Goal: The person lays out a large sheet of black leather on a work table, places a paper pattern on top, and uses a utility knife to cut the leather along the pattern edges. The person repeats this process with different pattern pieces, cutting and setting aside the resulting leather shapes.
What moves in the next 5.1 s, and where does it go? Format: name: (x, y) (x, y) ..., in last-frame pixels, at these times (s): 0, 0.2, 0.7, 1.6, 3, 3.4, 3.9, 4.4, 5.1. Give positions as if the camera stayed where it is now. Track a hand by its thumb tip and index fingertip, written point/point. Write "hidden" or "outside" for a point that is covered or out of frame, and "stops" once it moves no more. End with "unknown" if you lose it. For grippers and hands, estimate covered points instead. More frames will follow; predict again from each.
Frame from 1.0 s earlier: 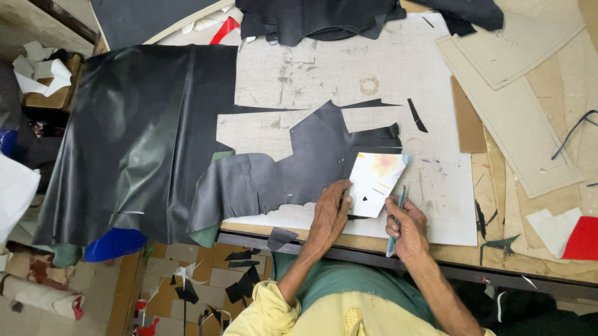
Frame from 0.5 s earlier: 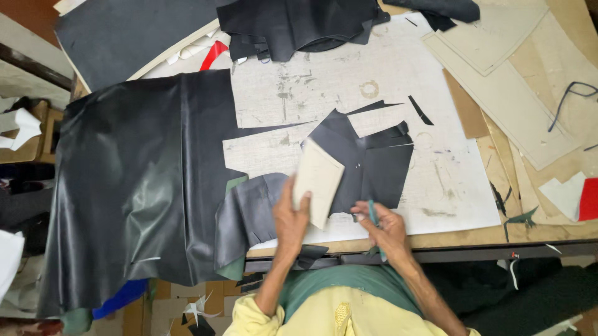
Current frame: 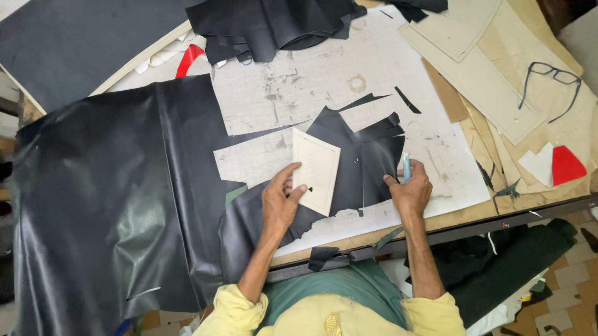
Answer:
cream paper pattern: (316, 170) (326, 169) (321, 164) (334, 196) (320, 164) (323, 163) (324, 153) stops
teal utility knife: (406, 171) (402, 170) (493, 123) (372, 177) (358, 143) (359, 145) (376, 119) (330, 126) (385, 167)
four-sided black leather piece: (381, 170) (384, 167) (478, 114) stops
left hand: (306, 191)/(298, 165) (317, 185)/(313, 161) (309, 178)/(291, 156) (320, 209)/(312, 190) (318, 197)/(309, 188) (322, 200)/(317, 186) (333, 155)/(324, 147) (342, 154)/(325, 137) (344, 158)/(323, 140)
right hand: (385, 177)/(409, 161) (385, 176)/(393, 172) (469, 132)/(491, 115) (367, 186)/(355, 171) (349, 153)/(344, 143) (350, 153)/(346, 146) (365, 122)/(356, 115) (332, 130)/(325, 123) (395, 175)/(381, 165)

